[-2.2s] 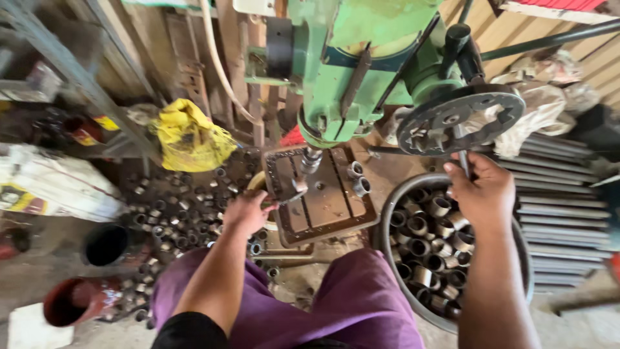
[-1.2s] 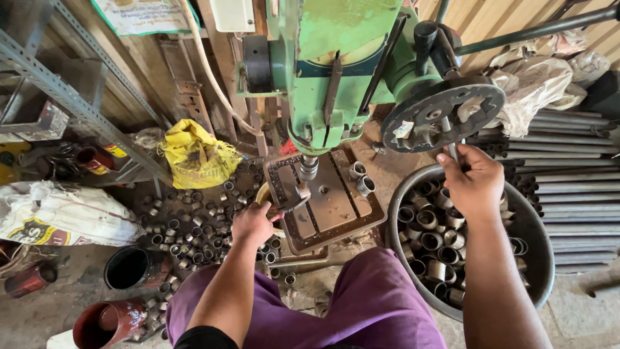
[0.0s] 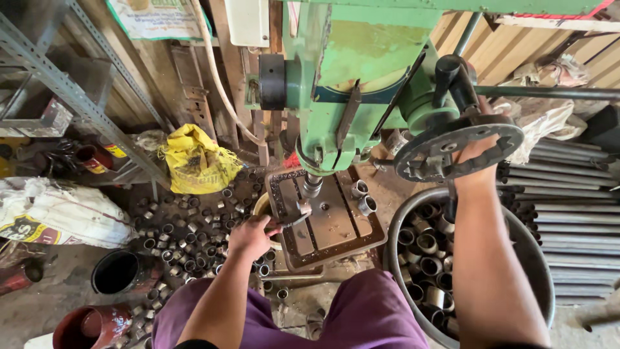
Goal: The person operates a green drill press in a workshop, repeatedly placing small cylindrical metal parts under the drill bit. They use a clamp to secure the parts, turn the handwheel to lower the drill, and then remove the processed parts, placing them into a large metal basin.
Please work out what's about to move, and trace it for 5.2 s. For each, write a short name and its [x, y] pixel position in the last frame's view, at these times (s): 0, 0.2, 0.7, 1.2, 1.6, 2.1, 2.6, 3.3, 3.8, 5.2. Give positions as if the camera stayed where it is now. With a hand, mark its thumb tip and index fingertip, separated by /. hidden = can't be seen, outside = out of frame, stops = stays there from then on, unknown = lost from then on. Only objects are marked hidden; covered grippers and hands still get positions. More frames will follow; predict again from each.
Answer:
metal pliers with red handles: [289, 222] [291, 221] [290, 222] [290, 224] [290, 223] [289, 224] [289, 221] [290, 226] [292, 223] [306, 251]
drill press feed lever with black knobs: [451, 189] [479, 84] [481, 94] [485, 173] [476, 170] [473, 168] [466, 171] [484, 183] [514, 167] [514, 167]
left hand: [272, 231]/[270, 226] [267, 237]/[271, 222] [266, 237]/[270, 223] [269, 238]/[269, 221] [266, 239]/[269, 224] [272, 231]/[268, 227] [268, 231]/[269, 225] [269, 237]/[270, 229] [265, 241]/[269, 225] [273, 279]/[288, 267]
right hand: [480, 117]/[471, 100] [511, 44]/[472, 30] [510, 127]/[497, 107] [497, 193]/[477, 176] [466, 181]/[460, 178] [466, 182]/[462, 187] [456, 179]/[452, 179] [486, 198]/[494, 183] [572, 178]/outside [385, 230]/[383, 221]

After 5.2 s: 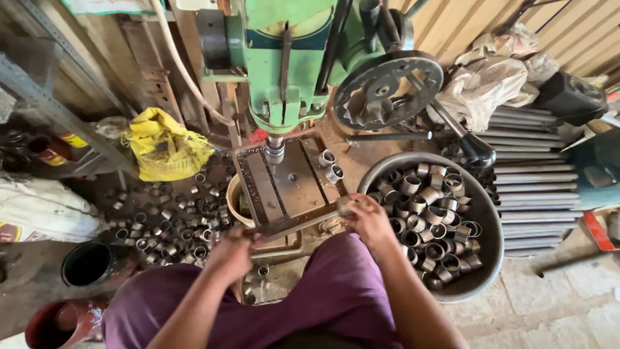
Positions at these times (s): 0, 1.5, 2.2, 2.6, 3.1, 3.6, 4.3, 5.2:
metal pliers with red handles: [276, 229] [298, 226] [264, 201] stops
drill press feed lever with black knobs: [449, 121] [449, 121] [449, 121] [437, 127] [428, 136] [435, 138] [418, 140] [415, 142]
short metal sleeve: [345, 206] [318, 212] [279, 187] stops
left hand: [243, 257]/[258, 245] [273, 241]/[285, 240] [255, 209]/[245, 206] [253, 207]/[241, 205] [252, 207]/[241, 203] [254, 207]/[242, 199] stops
right hand: [353, 205]/[351, 197] [322, 210]/[322, 202] [484, 134]/[496, 116] [449, 141]/[446, 124] [427, 149]/[431, 132] [432, 150]/[438, 133] [410, 149]/[413, 143] [408, 145]/[410, 143]

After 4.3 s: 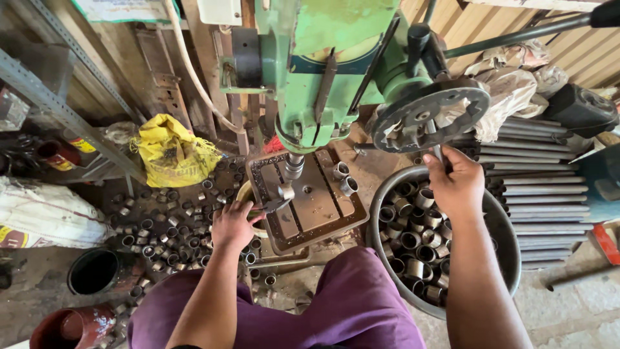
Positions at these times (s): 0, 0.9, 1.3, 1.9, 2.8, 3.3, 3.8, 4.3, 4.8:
drill press feed lever with black knobs: [437, 149] [433, 151] [432, 153] [435, 155] [434, 153] [433, 161] [460, 87] [446, 149] [463, 136]
right hand: [428, 158]/[429, 152] [424, 154]/[426, 152] [422, 156]/[425, 152] [423, 157]/[425, 156] [425, 157]/[425, 160] [462, 82]/[442, 69] [483, 43]/[462, 37] [435, 155]/[430, 141] [452, 149]/[448, 149]

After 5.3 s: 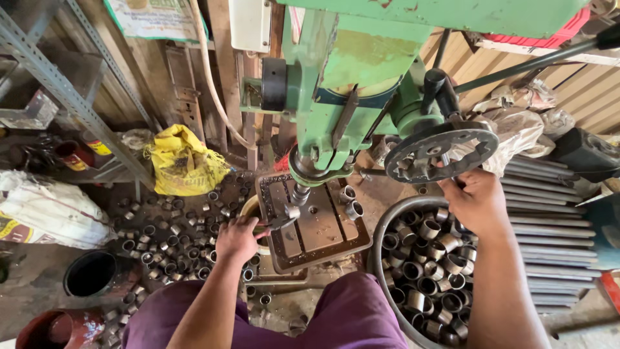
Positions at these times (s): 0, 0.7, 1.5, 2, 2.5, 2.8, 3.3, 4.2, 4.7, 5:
metal pliers with red handles: [278, 224] [279, 223] [275, 217] [251, 222] [173, 242] [251, 217] [319, 250] [315, 252] [281, 224] [277, 220]
drill press feed lever with black knobs: [453, 176] [440, 181] [497, 169] stops
short metal sleeve: [293, 211] [293, 210] [290, 204] [266, 208] hidden hidden hidden hidden hidden hidden
short metal sleeve: hidden hidden hidden hidden [464, 252] [411, 237] [347, 243] [338, 242] [297, 212] [293, 206]
left hand: [264, 230]/[254, 223] [266, 230]/[256, 227] [258, 234]/[255, 219] [228, 239]/[230, 229] [192, 242]/[171, 237] [226, 255]/[231, 242] [293, 264]/[298, 259] [282, 259]/[288, 256] [263, 233]/[260, 221] [268, 227]/[257, 217]
right hand: [440, 178]/[436, 168] [428, 175]/[429, 167] [497, 200]/[585, 182] [466, 247]/[470, 241] [453, 251]/[459, 253] [414, 241]/[424, 228] [353, 247]/[352, 230] [346, 233]/[339, 246] [410, 238]/[409, 226] [534, 190]/[543, 176]

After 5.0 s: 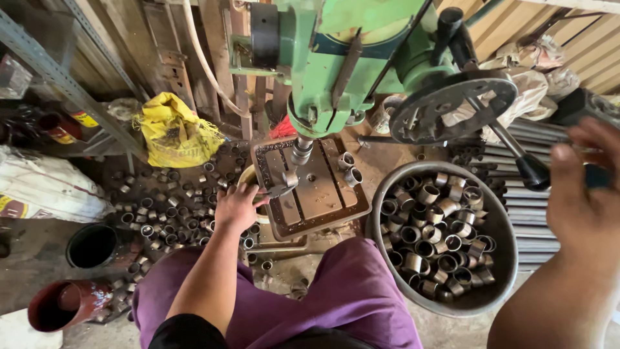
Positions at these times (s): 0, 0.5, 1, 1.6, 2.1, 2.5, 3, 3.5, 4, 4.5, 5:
drill press feed lever with black knobs: [504, 136] [468, 145] [468, 147] [455, 152] [452, 150] [450, 151] [445, 151] [440, 150] [441, 146] [482, 58] [472, 149]
right hand: [544, 150]/[555, 134] [466, 163]/[462, 151] [459, 160]/[453, 148] [443, 155]/[440, 151] [441, 152]/[445, 147] [438, 154]/[440, 150] [433, 151]/[437, 143] [430, 147]/[432, 151] [426, 135]/[422, 133] [475, 18]/[459, 2] [456, 148]/[465, 115]

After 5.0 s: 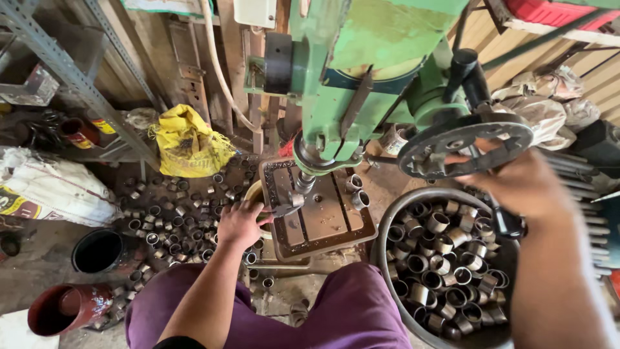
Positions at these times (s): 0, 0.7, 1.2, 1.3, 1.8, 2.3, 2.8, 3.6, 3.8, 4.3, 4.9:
metal pliers with red handles: [281, 210] [281, 211] [282, 210] [282, 209] [280, 208] [282, 206] [217, 214] [184, 230] [195, 231] [316, 242] [331, 246]
drill press feed lever with black knobs: [487, 179] [467, 166] [460, 164] [452, 162] [558, 171] [541, 189] [512, 143] stops
short metal sleeve: hidden hidden hidden hidden hidden hidden hidden [438, 249] [418, 250] [370, 235] [357, 239]
left hand: [271, 217]/[259, 208] [272, 218]/[260, 209] [272, 218]/[260, 210] [271, 217]/[260, 211] [270, 216]/[260, 210] [264, 218]/[260, 201] [219, 225]/[213, 214] [193, 230]/[174, 234] [202, 240]/[189, 231] [281, 266]/[298, 254] [296, 273]/[315, 260]
right hand: [471, 178]/[480, 145] [453, 171]/[458, 161] [445, 160]/[447, 158] [443, 164]/[445, 151] [526, 192]/[590, 173] [531, 237]/[612, 228] [426, 275]/[420, 261] [432, 252]/[433, 248] [422, 252]/[425, 247] [377, 244]/[379, 230] [364, 249]/[365, 224]

